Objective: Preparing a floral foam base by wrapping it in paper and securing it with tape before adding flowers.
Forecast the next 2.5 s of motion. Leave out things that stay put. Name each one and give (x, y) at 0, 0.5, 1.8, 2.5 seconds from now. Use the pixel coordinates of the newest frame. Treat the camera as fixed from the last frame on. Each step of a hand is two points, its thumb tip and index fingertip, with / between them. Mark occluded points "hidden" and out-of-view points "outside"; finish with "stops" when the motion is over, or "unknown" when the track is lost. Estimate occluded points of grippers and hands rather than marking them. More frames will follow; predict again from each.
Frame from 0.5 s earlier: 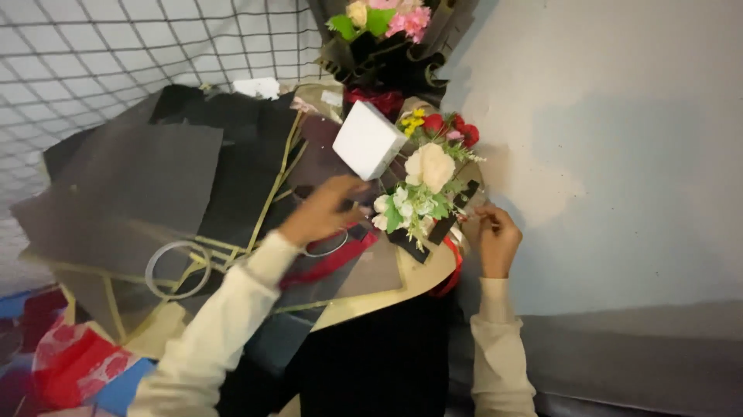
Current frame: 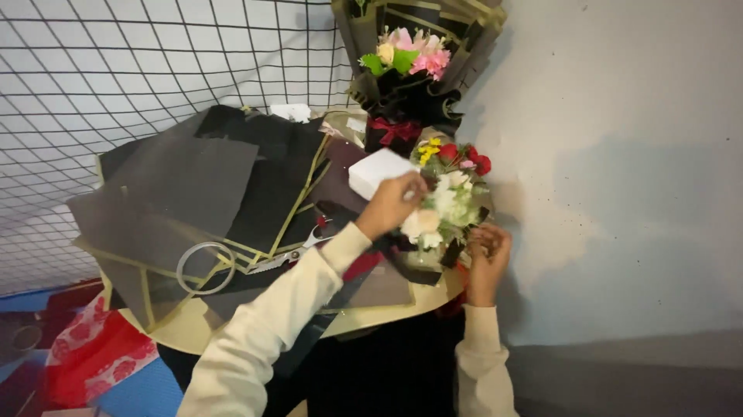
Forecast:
white foam block with cream flowers and greenery: (406, 192) (389, 149) (310, 147) (316, 147)
left hand: (424, 197)/(427, 188) (351, 120)/(348, 108) (298, 173)/(273, 147) (270, 169)/(293, 155)
right hand: (476, 239)/(487, 226) (439, 233)/(433, 227) (328, 177)/(344, 147) (332, 178)/(347, 146)

